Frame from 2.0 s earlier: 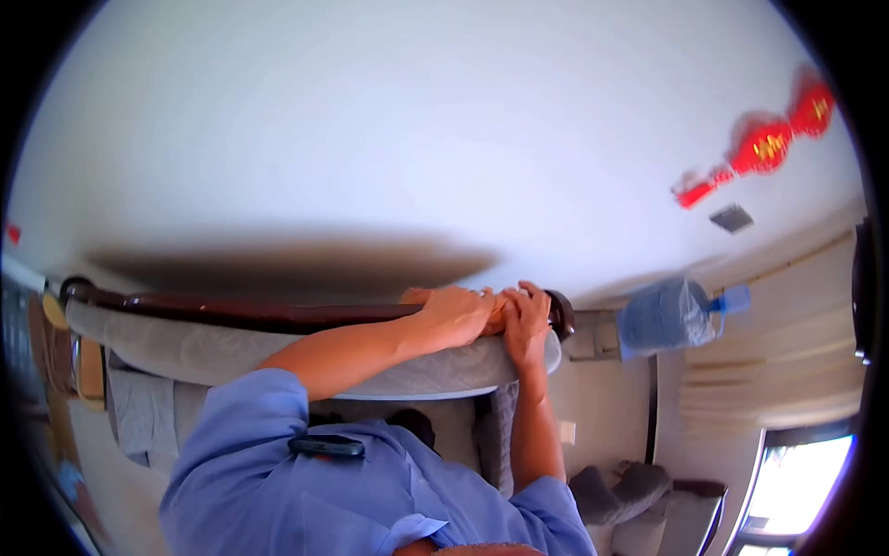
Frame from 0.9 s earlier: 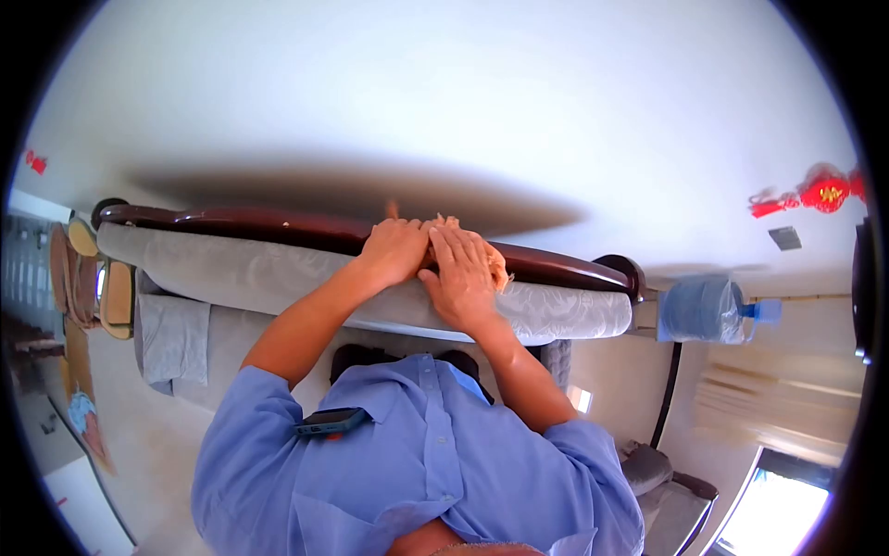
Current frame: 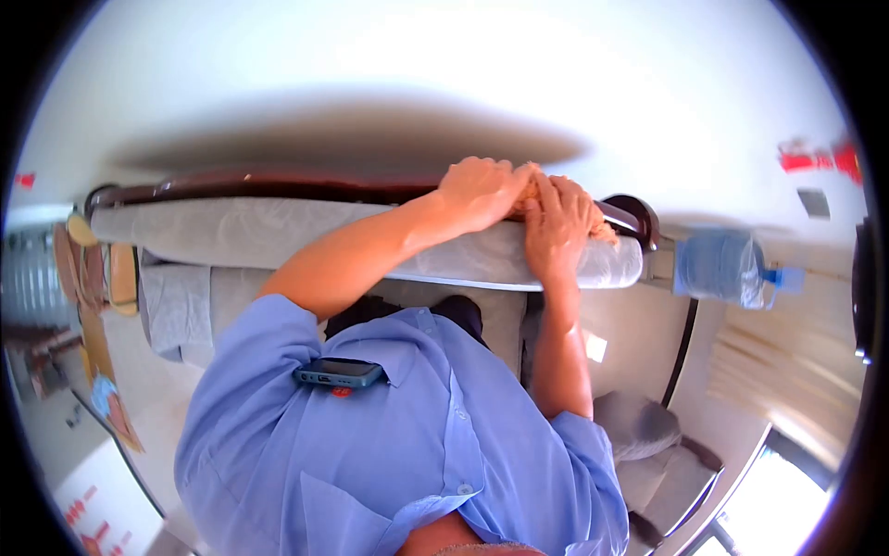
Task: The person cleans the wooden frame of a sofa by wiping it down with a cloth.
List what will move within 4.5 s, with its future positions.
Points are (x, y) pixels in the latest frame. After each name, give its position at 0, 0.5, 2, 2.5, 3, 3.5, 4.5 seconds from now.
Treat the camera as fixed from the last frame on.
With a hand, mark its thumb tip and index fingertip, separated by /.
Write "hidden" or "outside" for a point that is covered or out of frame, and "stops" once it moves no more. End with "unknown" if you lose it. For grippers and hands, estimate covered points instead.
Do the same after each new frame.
orange cloth: (535, 197) (244, 180) (619, 197) (397, 182) (188, 183) (274, 173) (547, 194)
left hand: (516, 194)/(518, 167) (242, 180)/(229, 166) (610, 212)/(612, 197) (397, 189)/(381, 170) (194, 186)/(180, 174) (270, 179)/(254, 160) (539, 208)/(529, 176)
right hand: (533, 198)/(539, 167) (253, 208)/(228, 167) (627, 197)/(626, 197) (405, 196)/(404, 153) (198, 223)/(168, 190) (293, 213)/(291, 159) (557, 195)/(568, 172)

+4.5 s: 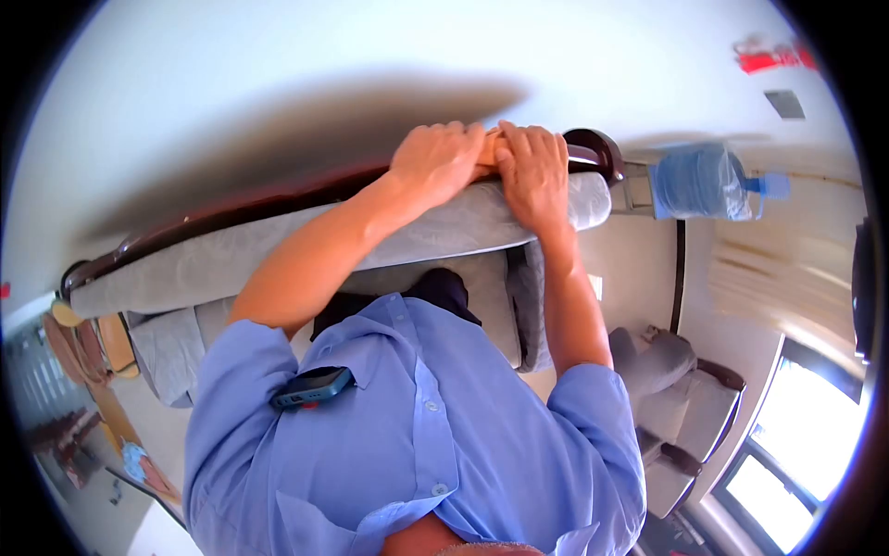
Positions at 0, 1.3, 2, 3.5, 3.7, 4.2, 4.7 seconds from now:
orange cloth: (489, 149) (302, 186) (572, 156) (290, 197) (437, 165) (556, 155) (285, 190)
left hand: (485, 165)/(466, 135) (297, 201)/(271, 185) (556, 154)/(552, 142) (273, 204)/(265, 165) (427, 167)/(430, 130) (545, 157)/(528, 144) (279, 195)/(265, 176)
right hand: (499, 147)/(505, 120) (334, 187)/(305, 164) (573, 160)/(573, 129) (319, 191)/(284, 165) (479, 158)/(445, 128) (569, 146)/(567, 130) (298, 204)/(276, 166)

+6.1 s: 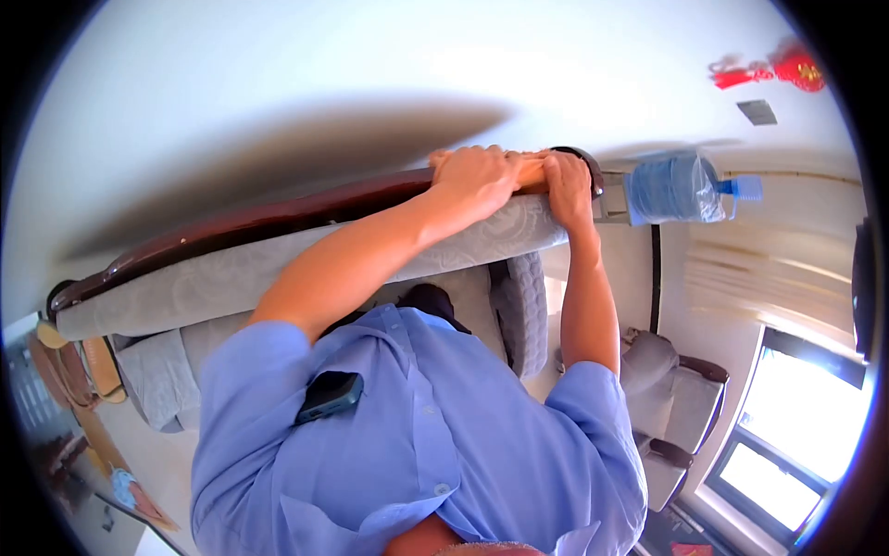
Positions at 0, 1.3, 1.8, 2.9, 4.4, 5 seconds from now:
orange cloth: (532, 171) (549, 158) (497, 153) (436, 177) (337, 180) (536, 173)
left hand: (512, 181)/(507, 161) (537, 177)/(529, 162) (485, 173)/(476, 158) (439, 188)/(432, 160) (325, 207)/(315, 194) (529, 181)/(514, 162)
right hand: (548, 156)/(542, 153) (565, 151)/(561, 152) (497, 138)/(512, 157) (451, 161)/(450, 157) (328, 205)/(336, 182) (551, 160)/(549, 154)

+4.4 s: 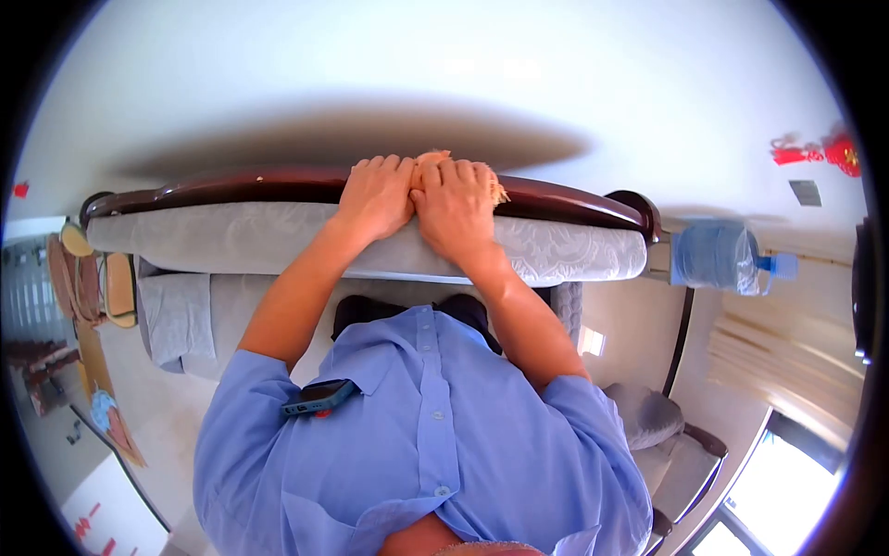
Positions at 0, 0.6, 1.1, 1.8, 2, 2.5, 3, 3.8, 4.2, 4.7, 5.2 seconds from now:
orange cloth: (431, 165) (607, 209) (440, 184) (189, 185) (209, 181) (489, 187) (587, 202) (194, 186) (368, 181) (605, 206) (366, 163)
left hand: (411, 189)/(404, 173) (600, 215)/(590, 194) (421, 193)/(402, 172) (191, 197)/(177, 181) (205, 192)/(190, 177) (474, 197)/(452, 169) (571, 208)/(563, 184) (189, 190)/(172, 175) (353, 188)/(338, 160) (596, 213)/(587, 187) (352, 179)/(351, 151)
right hand: (418, 186)/(431, 167) (622, 200)/(621, 195) (471, 189)/(475, 154) (209, 200)/(184, 180) (230, 195)/(212, 162) (509, 191)/(520, 161) (609, 194)/(610, 181) (216, 206)/(189, 180) (390, 211)/(383, 161) (625, 196)/(624, 183) (363, 216)/(360, 170)

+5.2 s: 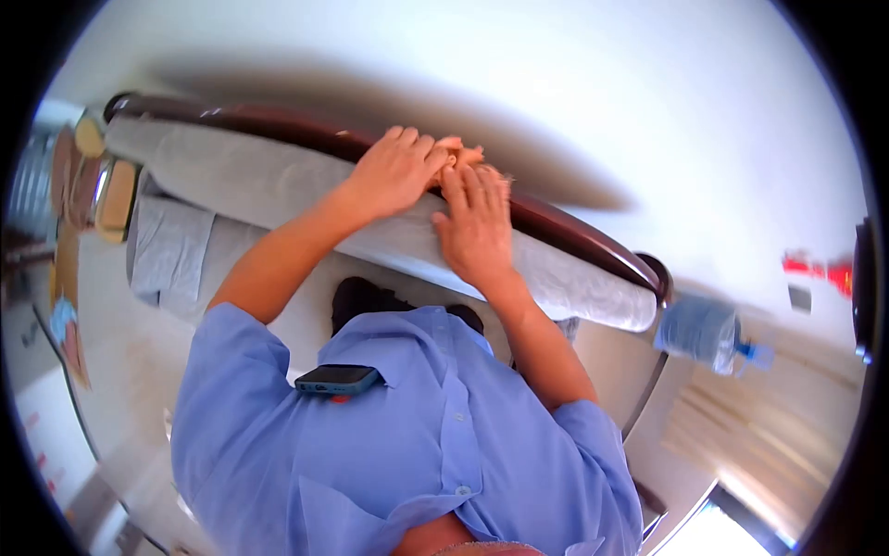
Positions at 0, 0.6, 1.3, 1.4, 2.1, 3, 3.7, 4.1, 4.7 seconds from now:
orange cloth: (456, 158) (286, 124) (646, 274) (646, 273) (496, 176) (604, 242) (589, 236) (637, 266) (409, 161)
left hand: (435, 168)/(442, 141) (264, 117)/(267, 86) (636, 272)/(640, 251) (640, 272)/(644, 252) (479, 194)/(493, 162) (589, 235)/(593, 222) (581, 241)/(586, 216) (629, 260)/(629, 251) (376, 144)/(378, 137)
right hand: (435, 208)/(451, 164) (315, 143)/(302, 112) (656, 277)/(659, 263) (654, 276)/(657, 263) (498, 198)/(510, 175) (613, 255)/(622, 234) (609, 235)/(608, 243) (644, 259)/(643, 253) (411, 169)/(410, 131)

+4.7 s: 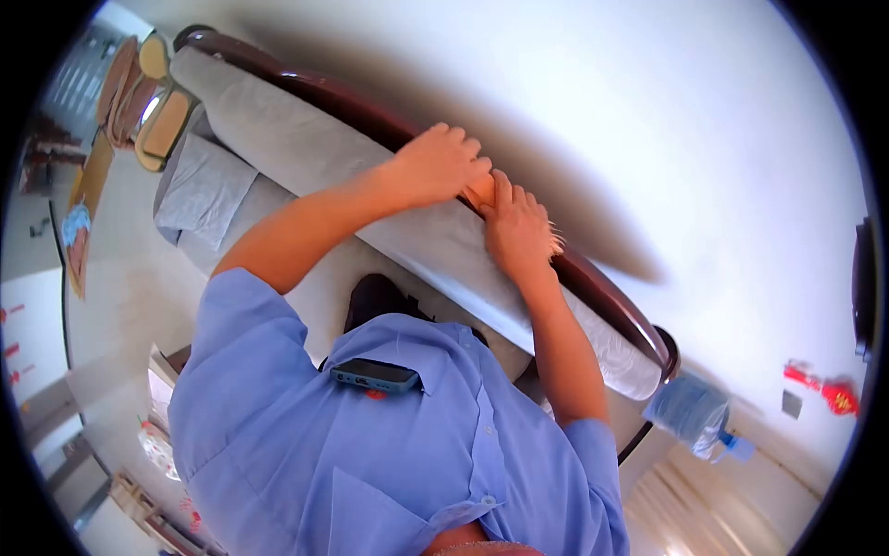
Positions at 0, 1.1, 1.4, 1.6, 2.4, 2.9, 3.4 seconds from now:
orange cloth: (482, 190) (570, 263) (653, 353) (658, 350) (385, 116) (468, 173) (656, 358)
left hand: (456, 164)/(460, 157) (560, 268)/(576, 240) (644, 344)/(652, 327) (648, 342)/(652, 334) (355, 105)/(373, 81) (433, 164)/(452, 135) (641, 345)/(652, 329)
right hand: (480, 198)/(492, 163) (563, 279)/(587, 248) (668, 353)/(667, 340) (667, 348)/(668, 333) (401, 159)/(410, 111) (502, 201)/(501, 175) (663, 368)/(665, 365)

